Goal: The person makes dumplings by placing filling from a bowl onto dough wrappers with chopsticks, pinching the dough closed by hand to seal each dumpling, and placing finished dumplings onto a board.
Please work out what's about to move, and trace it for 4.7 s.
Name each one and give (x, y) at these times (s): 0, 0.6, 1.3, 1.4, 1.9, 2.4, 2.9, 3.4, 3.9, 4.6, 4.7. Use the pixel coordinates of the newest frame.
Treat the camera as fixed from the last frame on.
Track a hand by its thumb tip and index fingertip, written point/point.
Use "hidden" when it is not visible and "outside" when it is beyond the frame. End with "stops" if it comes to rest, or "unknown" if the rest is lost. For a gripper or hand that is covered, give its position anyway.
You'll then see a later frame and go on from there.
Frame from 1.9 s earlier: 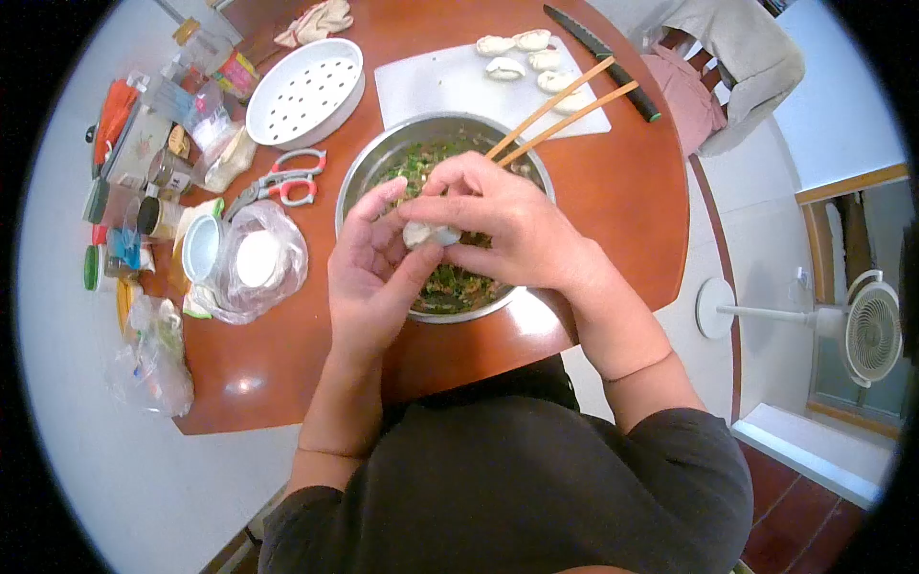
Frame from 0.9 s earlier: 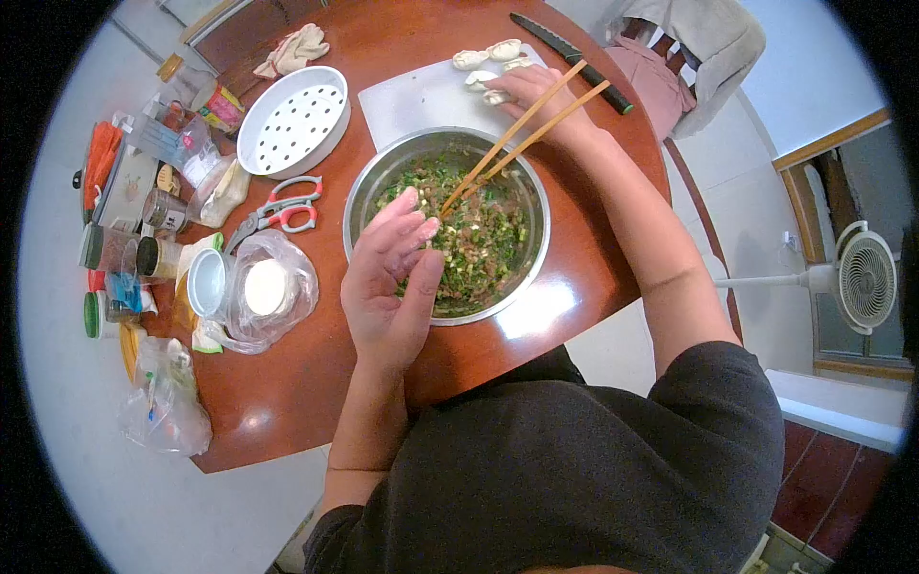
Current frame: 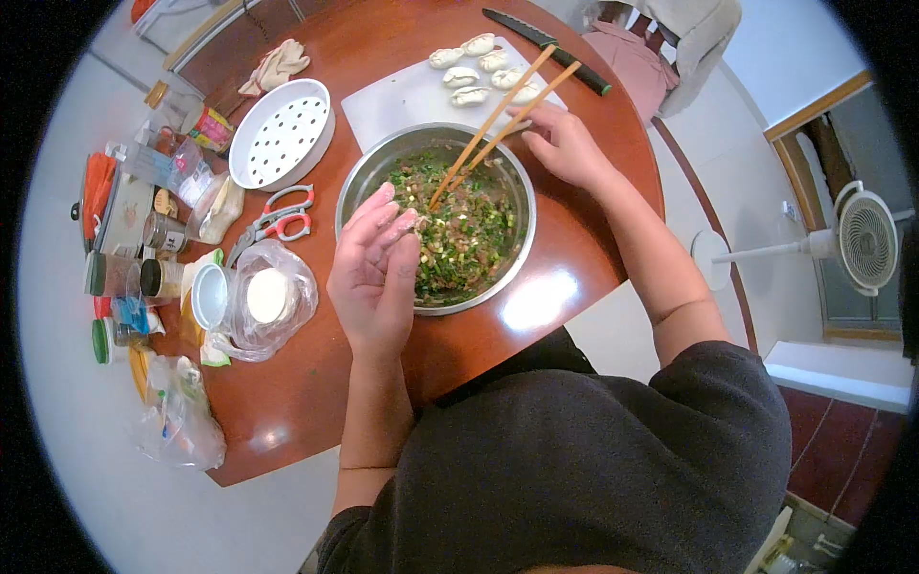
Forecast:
pair of wooden chopsticks: (503, 119) (506, 121) (511, 153) (519, 147) (534, 139) (547, 143) (550, 130) (521, 134) (512, 135) (495, 148) (503, 143)
white dough dumpling wrapper: (267, 296) (267, 296) (267, 296) (267, 296) (275, 289) (273, 296) (282, 240) (343, 207) (339, 212) (400, 212) (401, 212)
left hand: (409, 241)/(389, 205) (239, 282)/(228, 267) (277, 312)/(261, 299) (277, 310)/(260, 297) (277, 306)/(261, 287) (251, 303)/(248, 297) (239, 269)/(257, 216) (302, 224)/(323, 184) (307, 218)/(326, 182) (362, 212)/(393, 186) (363, 210)/(392, 185)
right hand: (528, 137)/(511, 112) (503, 88)/(484, 94) (507, 116)/(488, 132) (515, 111)/(494, 124) (535, 94)/(526, 104) (528, 114)/(525, 116) (546, 93)/(539, 95) (525, 101)/(510, 102) (541, 87)/(519, 91) (535, 95)/(510, 103) (544, 92)/(520, 99)

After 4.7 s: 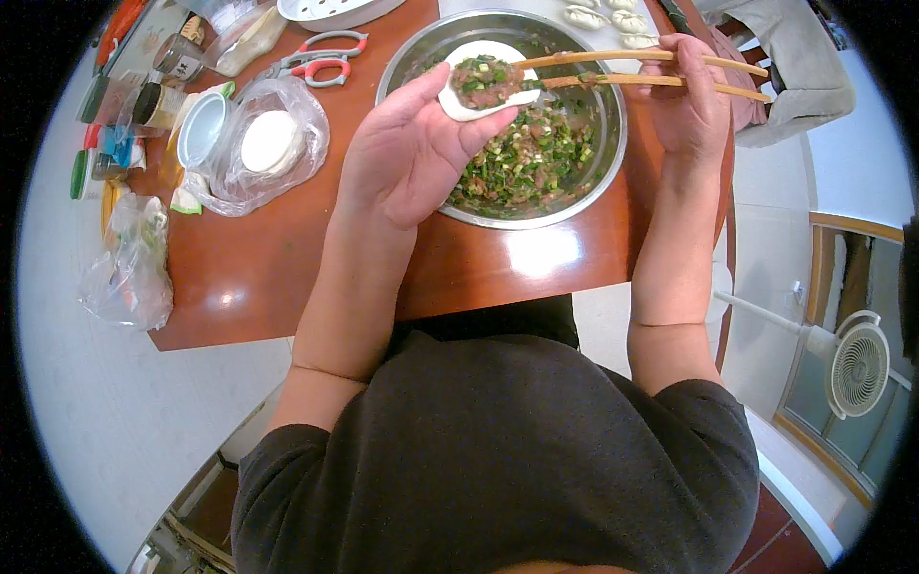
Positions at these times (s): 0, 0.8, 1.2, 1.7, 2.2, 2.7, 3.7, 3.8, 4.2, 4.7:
pair of wooden chopsticks: (643, 67) (605, 61) (593, 67) (614, 63) (616, 70) (618, 59) (633, 66) (642, 58) stops
white dough dumpling wrapper: (487, 80) (481, 79) (487, 82) (483, 78) (484, 82) (482, 82) (464, 71) (460, 68) (473, 74) (491, 91)
left hand: (437, 60)/(484, 49) (429, 64)/(484, 50) (434, 65)/(490, 54) (432, 63)/(485, 51) (428, 68)/(482, 54) (440, 69)/(479, 50) (412, 57)/(452, 36) (410, 55)/(447, 34) (426, 55)/(465, 37) (440, 66)/(479, 48)
right hand: (692, 50)/(661, 41) (695, 48)/(668, 46) (684, 42)/(657, 41) (698, 43)/(677, 38) (691, 46)/(660, 46) (702, 48)/(672, 42) (700, 38)/(661, 22) (768, 92)/(744, 67) (567, 63)/(560, 44) (548, 103)/(545, 81)

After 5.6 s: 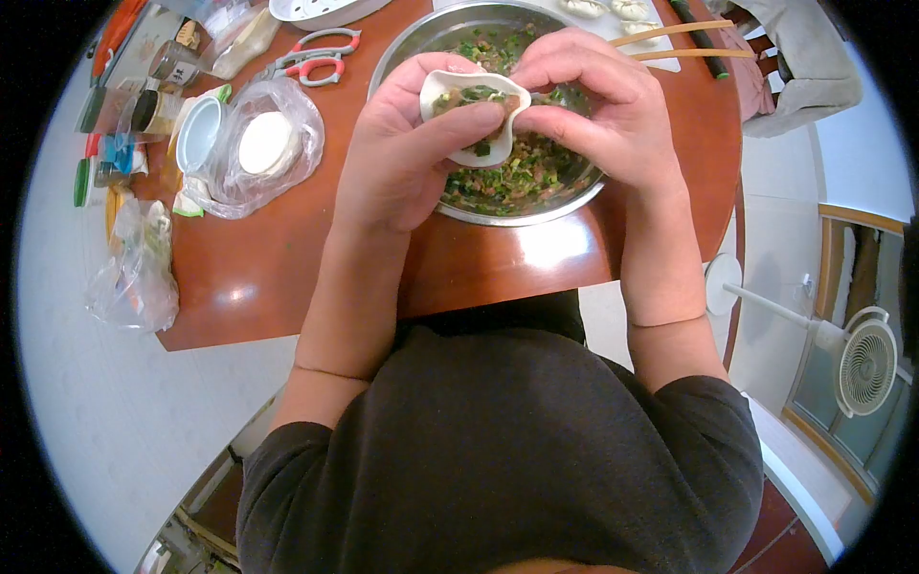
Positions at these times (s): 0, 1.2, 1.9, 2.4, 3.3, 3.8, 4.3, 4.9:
white dough dumpling wrapper: (475, 113) (468, 111) (461, 111) (471, 110) (473, 105) (495, 89) (489, 95) (497, 106)
left hand: (480, 109)/(471, 68) (498, 105)/(482, 75) (491, 99)/(484, 76) (483, 93)/(476, 66) (486, 94)/(480, 79) (471, 80)/(472, 60) (470, 85)/(469, 62) (489, 108)/(481, 93)
right hand: (524, 114)/(521, 85) (533, 101)/(521, 92) (519, 111)/(519, 105) (525, 100)/(517, 85) (513, 110)/(511, 97) (536, 82)/(529, 69) (525, 111)/(521, 102) (519, 110)/(521, 101)

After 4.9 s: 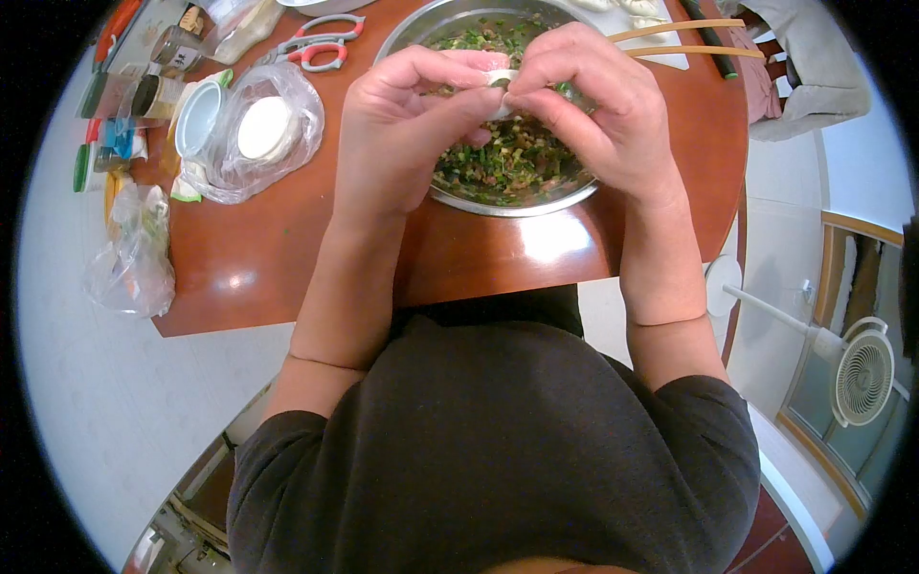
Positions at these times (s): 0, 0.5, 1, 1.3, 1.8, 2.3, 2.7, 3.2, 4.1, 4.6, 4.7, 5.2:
white dough dumpling wrapper: (498, 92) (506, 104) (509, 99) (514, 102) (514, 105) (505, 112) (509, 105) (512, 96) (506, 77) (498, 77) (498, 77) (504, 83)
left hand: (490, 93)/(482, 79) (496, 104)/(493, 86) (490, 95)/(489, 71) (496, 101)/(495, 83) (494, 102)/(491, 79) (497, 108)/(494, 82) (490, 102)/(478, 72) (483, 91)/(470, 60) (522, 123)/(527, 67) (520, 118)/(523, 61) (520, 116)/(518, 60) (520, 112)/(519, 53)
right hand: (522, 97)/(524, 87) (521, 95)/(520, 82) (529, 83)/(535, 78) (530, 83)/(534, 70) (531, 86)/(537, 82) (523, 97)/(525, 89) (531, 86)/(534, 82) (543, 77)/(543, 77) (554, 75)/(545, 42) (536, 91)/(531, 83) (538, 87)/(536, 79) (532, 83)/(524, 57)

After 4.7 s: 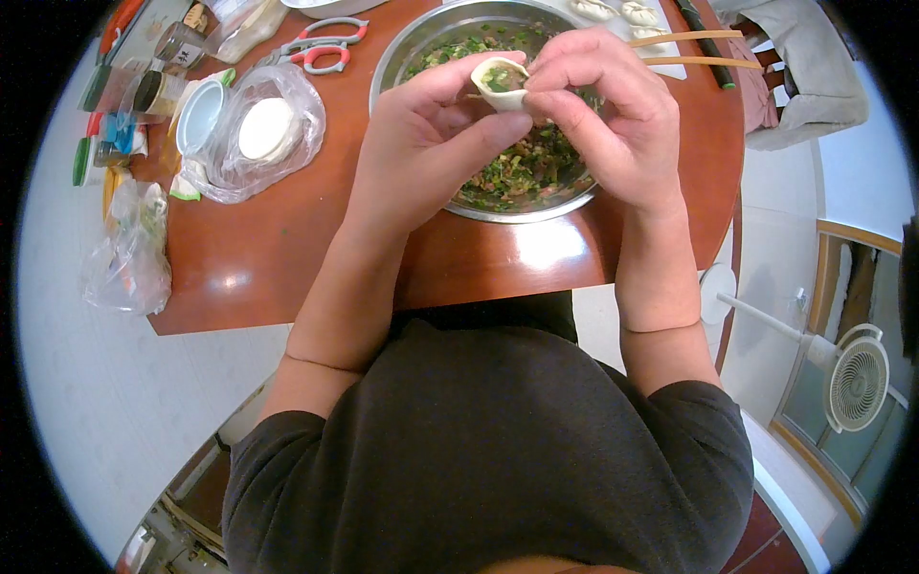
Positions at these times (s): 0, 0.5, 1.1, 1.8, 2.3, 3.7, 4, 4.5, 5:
white dough dumpling wrapper: (501, 85) (507, 91) (499, 101) (511, 91) (517, 83) (521, 97) (520, 95) (514, 109) (517, 100)
left hand: (522, 124)/(521, 69) (521, 120)/(522, 62) (476, 100)/(475, 68) (482, 96)/(479, 52) (518, 114)/(519, 61) (533, 134)/(525, 70) (527, 129)/(524, 73) (525, 131)/(530, 80) (524, 121)/(521, 76)
right hand: (540, 96)/(538, 89) (534, 92)/(527, 66) (524, 94)/(528, 87) (538, 82)/(538, 77) (535, 95)/(530, 62) (547, 75)/(540, 68) (549, 76)/(539, 72) (534, 98)/(525, 82) (571, 63)/(553, 16)

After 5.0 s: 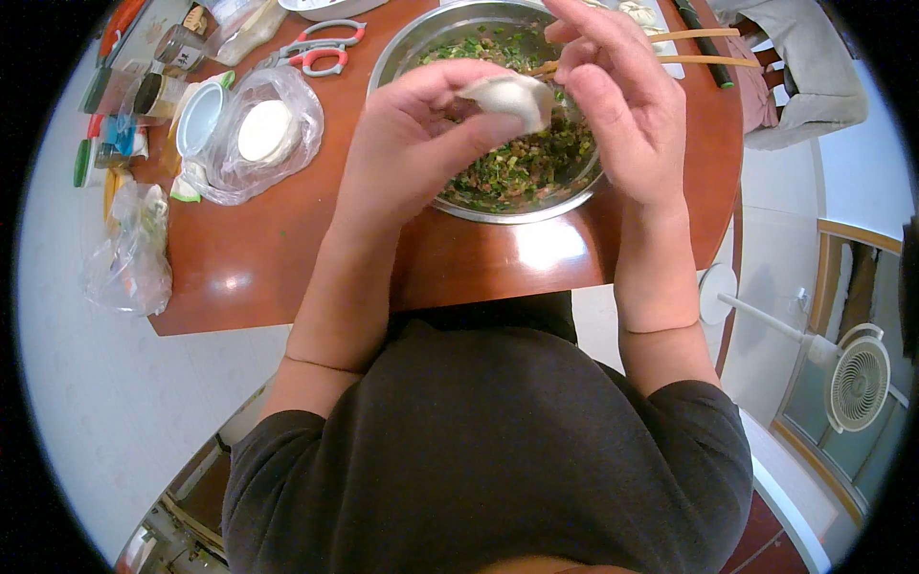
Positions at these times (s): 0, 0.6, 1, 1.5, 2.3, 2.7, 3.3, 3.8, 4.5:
white dough dumpling wrapper: (510, 102) (480, 80) (481, 73) (488, 89) (487, 80) (491, 70) (520, 88) (510, 89) (511, 90)
left hand: (517, 122)/(514, 77) (459, 103)/(466, 44) (454, 88)/(461, 40) (455, 96)/(468, 41) (439, 92)/(458, 37) (466, 94)/(475, 41) (485, 99)/(494, 69) (486, 99)/(495, 69) (483, 98)/(484, 68)
right hand: (562, 64)/(544, 17) (562, 87)/(535, 54) (535, 98)/(526, 63) (563, 117)/(550, 100) (542, 100)/(543, 55) (562, 74)/(551, 65) (544, 113)/(525, 61) (545, 92)/(530, 75) (551, 91)/(546, 79)

